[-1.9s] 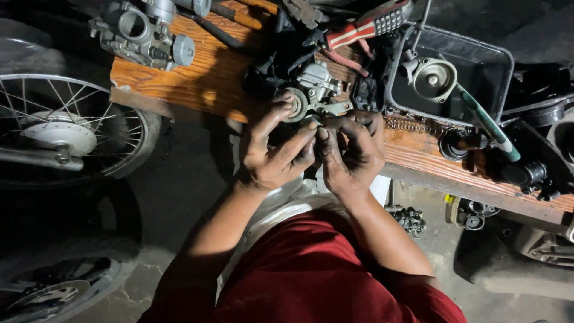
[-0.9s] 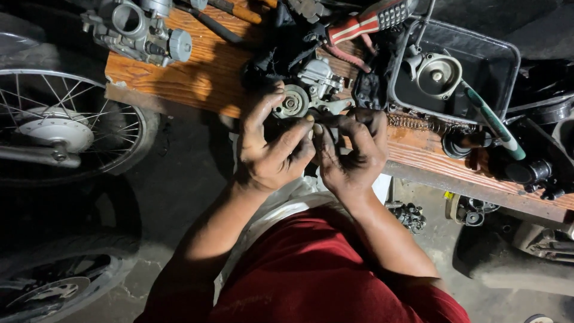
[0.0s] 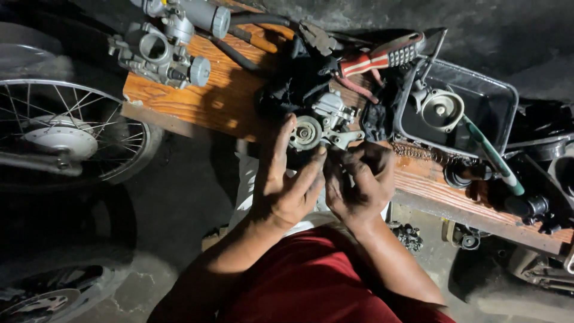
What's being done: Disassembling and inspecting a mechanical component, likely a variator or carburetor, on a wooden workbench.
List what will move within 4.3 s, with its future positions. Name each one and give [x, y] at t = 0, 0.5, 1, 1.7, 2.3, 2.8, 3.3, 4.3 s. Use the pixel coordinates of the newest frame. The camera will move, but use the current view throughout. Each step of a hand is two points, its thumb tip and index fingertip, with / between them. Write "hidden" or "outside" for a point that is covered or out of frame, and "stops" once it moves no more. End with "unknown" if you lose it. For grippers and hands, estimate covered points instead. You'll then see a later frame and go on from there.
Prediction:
left hand: [319, 159]/[329, 150] [320, 155]/[329, 146] [320, 166]/[326, 157] [319, 168]/[324, 167] [324, 159]/[323, 159] [325, 151]/[322, 156] [330, 149]/[322, 159] [330, 150]/[324, 156]
right hand: [335, 155]/[338, 154] [338, 154]/[344, 148] [341, 156]/[344, 156] [336, 161]/[345, 156] [335, 164]/[345, 152] [351, 172]/[357, 159] [359, 172]/[359, 163] [352, 166]/[351, 154]

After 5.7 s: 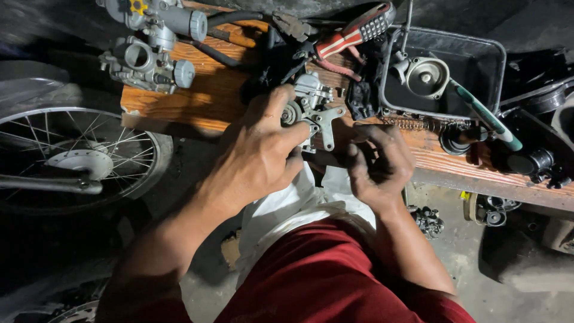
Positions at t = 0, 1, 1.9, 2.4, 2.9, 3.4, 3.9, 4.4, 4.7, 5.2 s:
three-armed metal bracket: [325, 120] [325, 120] [325, 122] [324, 124] [325, 124] [323, 132] hidden hidden hidden [325, 120]
left hand: [297, 156]/[292, 144] [306, 152]/[297, 143] [307, 150]/[303, 140] [308, 149]/[303, 142] [309, 145]/[303, 138] [311, 145]/[302, 141] [300, 145]/[298, 141] [304, 143]/[298, 140] [302, 144]/[298, 143] [309, 143]/[305, 136]
right hand: [357, 150]/[360, 128] [407, 150]/[415, 129] [350, 134]/[365, 123] [365, 131]/[369, 124] [342, 120]/[343, 114] [328, 130]/[324, 118] [338, 142]/[335, 128] [328, 144]/[317, 125] [330, 142]/[329, 127] [356, 51]/[365, 21]

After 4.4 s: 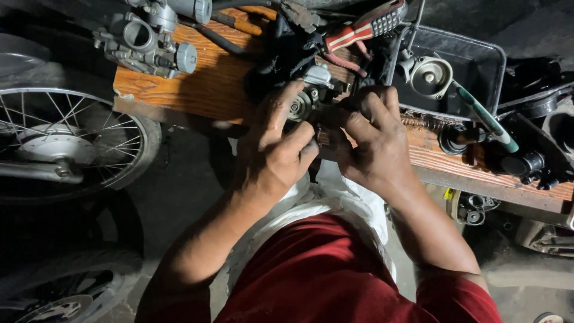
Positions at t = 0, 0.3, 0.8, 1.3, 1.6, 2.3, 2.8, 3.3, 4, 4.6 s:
red and white screwdriver with black grip: [365, 29] [365, 29] [365, 29] [364, 24] [461, 1] [406, 91] [399, 87] [360, 105] [367, 97] [357, 96]
left hand: [310, 134]/[306, 130] [308, 135]/[305, 133] [314, 133]/[312, 126] [315, 130]/[310, 126] [314, 132]/[310, 125] [315, 140]/[314, 123] [313, 139]/[310, 134] [313, 131]/[307, 127] [311, 125]/[312, 115] [313, 128]/[315, 118]
right hand: [335, 135]/[326, 115] [336, 134]/[337, 118] [363, 44]/[375, 13] [395, 26]/outside [492, 40]/[539, 8] [405, 114]/[475, 42] [396, 111]/[460, 38] [325, 120]/[379, 54] [318, 120]/[329, 90] [312, 145]/[318, 102]

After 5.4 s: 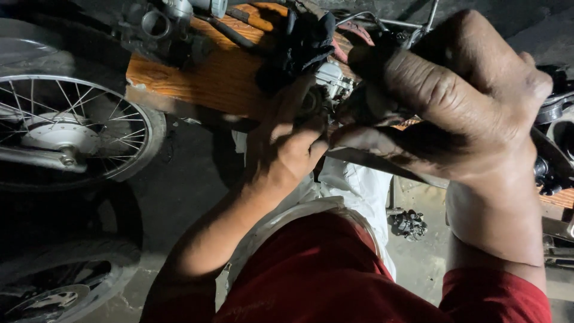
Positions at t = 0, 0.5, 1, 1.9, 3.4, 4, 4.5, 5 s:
red and white screwdriver with black grip: [370, 106] [370, 125] [369, 119] [372, 131] [393, 108] [382, 108] [384, 110] [442, 23]
right hand: [328, 124]/[376, 57] [342, 136]/[351, 97] [366, 133]/[377, 89] [344, 161]/[358, 107] [373, 140]/[363, 131] [359, 141]/[345, 129] [393, 119]/[409, 76] [454, 42]/[542, 24]

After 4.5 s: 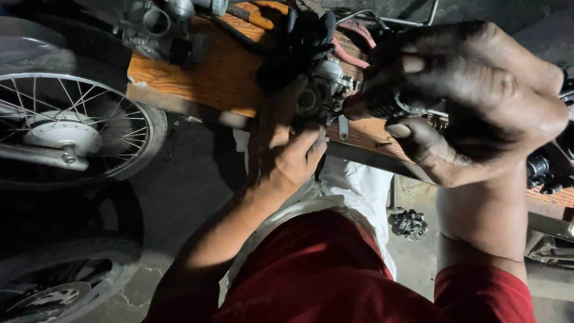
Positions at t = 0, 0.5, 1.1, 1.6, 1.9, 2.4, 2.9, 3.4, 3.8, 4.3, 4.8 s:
silver carburetor with round throttle pulley: [323, 93] [327, 96] [325, 95] [322, 97] [326, 96] [339, 98] [336, 102] [334, 103] [330, 97] stops
red and white screwdriver with black grip: [386, 104] [446, 18] [359, 64] [358, 79] stops
three-armed metal bracket: [343, 118] [346, 112] [346, 111] [341, 113] [343, 112] [348, 107] [344, 112] [349, 102] [340, 94] [340, 88] [340, 86]
left hand: [323, 139]/[324, 130] [326, 134]/[325, 124] [324, 124]/[327, 122] [317, 133]/[323, 125] [314, 128]/[309, 134] [321, 111]/[325, 109] [312, 97]/[338, 72] [321, 101]/[355, 52] [318, 107]/[338, 70] stops
right hand: [395, 114]/[412, 71] [458, 38]/[548, 18] [360, 106]/[370, 79] [336, 154]/[336, 141] [328, 149]/[330, 129] [331, 144]/[334, 130] [331, 145]/[334, 127] [326, 150]/[348, 122] [324, 140]/[348, 113] [342, 123]/[347, 109] [341, 118]/[351, 99]

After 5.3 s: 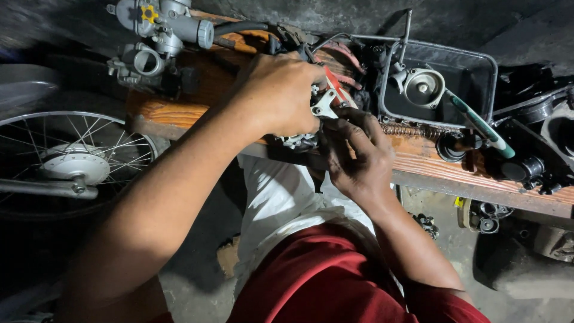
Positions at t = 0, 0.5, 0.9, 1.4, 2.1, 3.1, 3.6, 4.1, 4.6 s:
left hand: [305, 121]/[312, 94] [303, 117]/[315, 93] [300, 115]/[313, 90] [303, 128]/[307, 87] [300, 127]/[306, 89] [309, 134]/[316, 87] stops
right hand: [328, 141]/[331, 122] [339, 140]/[348, 122] [358, 150]/[369, 125] [348, 176]/[356, 154] [365, 188]/[377, 161] [398, 170]/[416, 139] [370, 161]/[388, 127] [374, 148]/[388, 123] [366, 135]/[385, 118]

